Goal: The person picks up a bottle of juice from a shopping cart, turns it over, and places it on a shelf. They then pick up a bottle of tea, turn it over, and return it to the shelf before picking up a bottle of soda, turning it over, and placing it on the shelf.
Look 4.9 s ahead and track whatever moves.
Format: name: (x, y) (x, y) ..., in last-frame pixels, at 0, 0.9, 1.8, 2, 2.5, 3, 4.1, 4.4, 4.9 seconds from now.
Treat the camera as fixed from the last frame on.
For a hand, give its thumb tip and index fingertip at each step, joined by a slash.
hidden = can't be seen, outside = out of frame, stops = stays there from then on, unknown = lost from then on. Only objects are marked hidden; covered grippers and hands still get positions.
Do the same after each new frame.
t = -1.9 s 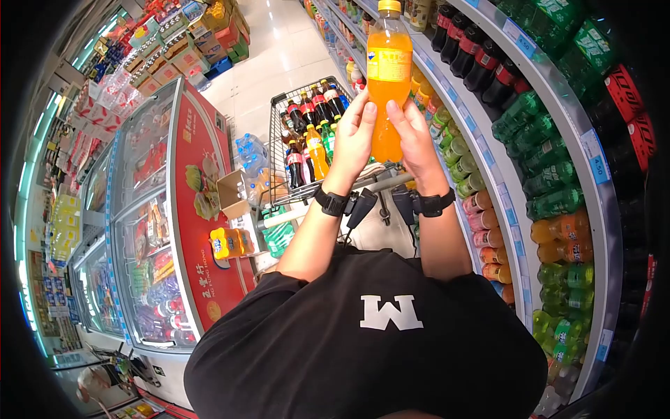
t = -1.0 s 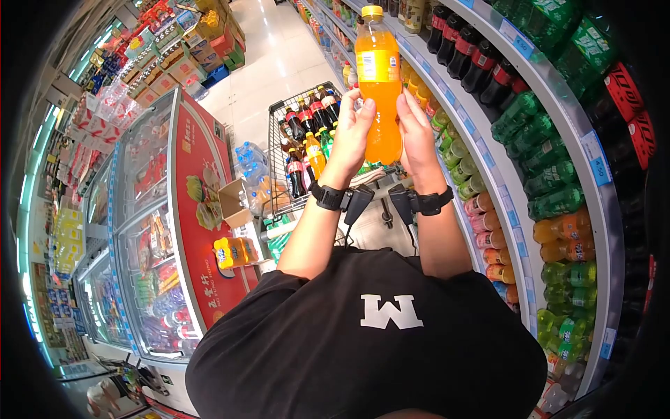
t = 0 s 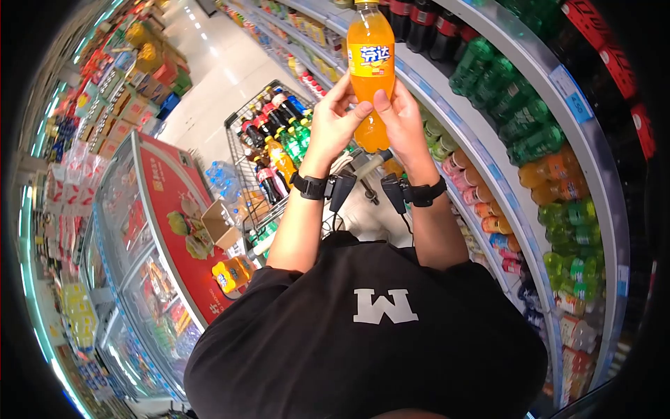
orange Fanta bottle: (372, 75) (517, 159) (549, 191) (551, 193) (554, 203) stops
left hand: (376, 104)/(356, 67) (491, 172)/(507, 140) (533, 199)/(547, 176) (538, 203)/(549, 184) unknown
right hand: (381, 88)/(372, 72) (497, 178)/(521, 163) (540, 206)/(552, 195) (542, 206)/(554, 197) (548, 216)/(560, 208) (563, 225)/(565, 224) (302, 130)/(302, 130) (281, 148)/(280, 148) (279, 152)/(276, 157)

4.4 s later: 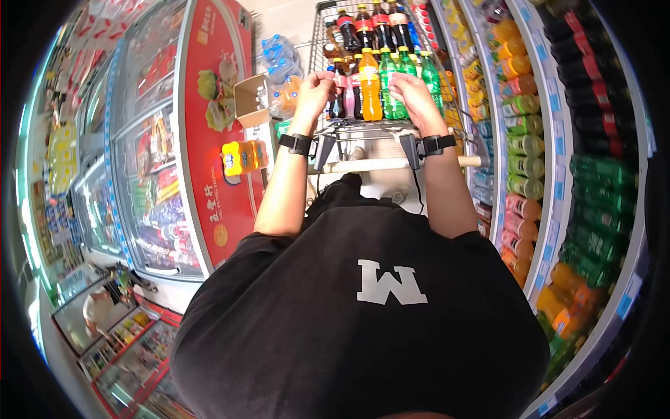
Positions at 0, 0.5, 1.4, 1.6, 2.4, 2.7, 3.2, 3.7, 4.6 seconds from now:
orange Fanta bottle: (370, 87) (370, 87) (367, 85) (361, 73) (430, 15) (482, 23) (522, 57) (542, 74) (546, 80)
left hand: (331, 77)/(335, 76) (353, 83)/(355, 84) (364, 95)/(364, 95) (360, 84)/(361, 83) (427, 44)/(414, 28) (476, 59)/(465, 38) (505, 85)/(502, 57) (520, 101)/(517, 73) (527, 113)/(530, 81)
right hand: (393, 79)/(389, 77) (376, 74)/(369, 77) (365, 92)/(363, 94) (361, 82)/(358, 82) (440, 48)/(440, 25) (487, 68)/(501, 36) (532, 100)/(515, 67) (555, 120)/(539, 83) (554, 118)/(543, 79)

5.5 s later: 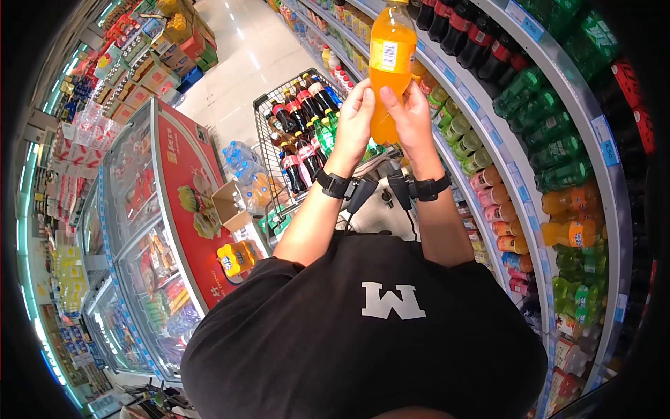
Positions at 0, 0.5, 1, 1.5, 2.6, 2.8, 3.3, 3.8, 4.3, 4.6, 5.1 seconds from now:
orange Fanta bottle: (390, 71) (391, 77) (384, 76) (391, 74) (401, 72) (402, 70) (405, 69) (452, 98) (539, 174) (563, 202) (565, 199)
left hand: (378, 92)/(380, 77) (369, 91)/(385, 81) (370, 90)/(378, 78) (371, 90)/(367, 74) (384, 85)/(384, 70) (396, 89)/(395, 70) (396, 83)/(393, 61) (438, 106)/(444, 88) (525, 180)/(532, 156) (549, 210)/(560, 185) (552, 207)/(567, 186)
right hand: (386, 87)/(386, 70) (403, 90)/(381, 76) (399, 88)/(384, 72) (392, 92)/(388, 68) (417, 80)/(403, 61) (413, 82)/(414, 56) (411, 84)/(404, 68) (440, 111)/(456, 96) (524, 184)/(537, 172) (545, 215)/(563, 205) (551, 210)/(568, 204)

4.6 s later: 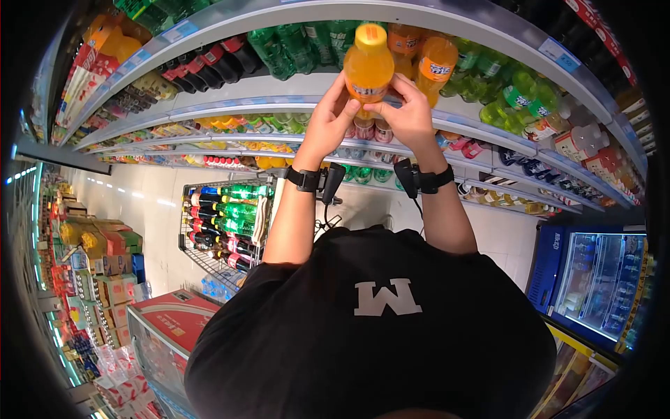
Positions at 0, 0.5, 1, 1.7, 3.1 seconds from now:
orange Fanta bottle: (368, 73) (381, 63) (383, 58) (391, 59) (402, 60)
left hand: (360, 100)/(350, 68) (375, 86)/(368, 54) (376, 78)/(371, 60) (390, 83)/(380, 66) (399, 86)/(389, 68)
right hand: (368, 105)/(374, 74) (383, 87)/(391, 61) (381, 79)/(398, 62) (393, 85)/(403, 73) (406, 93)/(414, 86)

